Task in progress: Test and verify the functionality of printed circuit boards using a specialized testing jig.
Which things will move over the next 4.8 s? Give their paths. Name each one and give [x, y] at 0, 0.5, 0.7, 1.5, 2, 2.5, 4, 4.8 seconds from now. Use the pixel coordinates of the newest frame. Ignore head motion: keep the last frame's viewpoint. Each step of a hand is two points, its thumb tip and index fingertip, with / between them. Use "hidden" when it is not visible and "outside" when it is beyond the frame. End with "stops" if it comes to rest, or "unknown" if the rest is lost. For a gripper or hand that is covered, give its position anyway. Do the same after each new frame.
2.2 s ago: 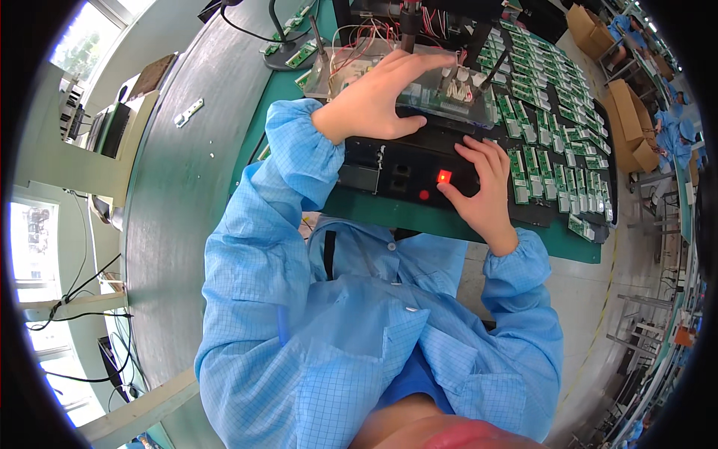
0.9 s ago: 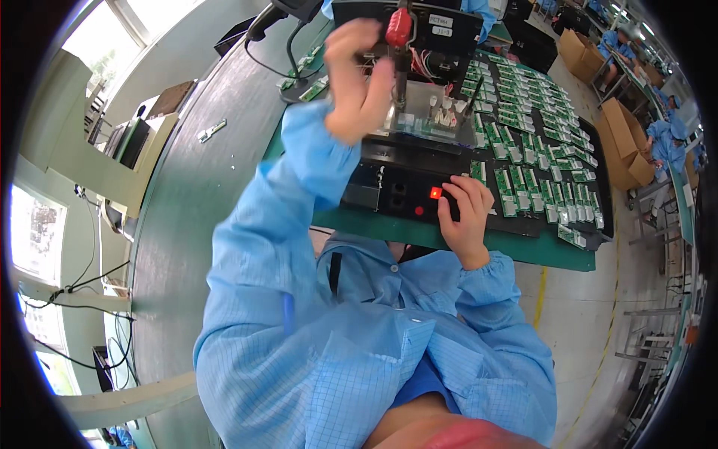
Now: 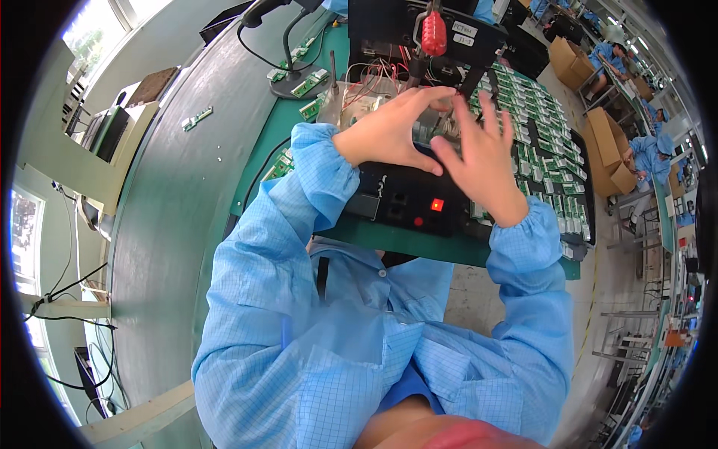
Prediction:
left hand: [436, 169]/[453, 88] [430, 183]/[450, 86] [432, 181]/[452, 91] [433, 179]/[453, 92] [433, 176]/[451, 92] [433, 175]/[448, 90] [434, 169]/[456, 95] [434, 168]/[451, 90]
right hand: [435, 138]/[465, 91] [438, 146]/[462, 91] [437, 149]/[457, 95] [444, 150]/[465, 94] [445, 150]/[466, 93] [464, 133]/[499, 78] [467, 139]/[492, 89] [443, 151]/[459, 95]

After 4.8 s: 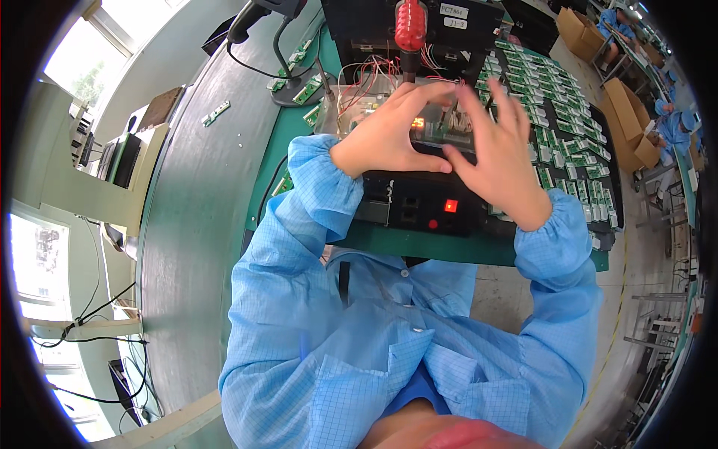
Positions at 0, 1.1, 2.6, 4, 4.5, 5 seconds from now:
left hand: [444, 169]/[452, 83] [443, 169]/[449, 90] [444, 175]/[446, 85] [417, 24]/[418, 18] [442, 149]/[448, 104] [444, 151]/[452, 101]
right hand: [452, 150]/[462, 87] [450, 152]/[466, 85] [481, 140]/[479, 117] [454, 222]/[453, 214] [483, 153]/[482, 142] [464, 112]/[462, 104]

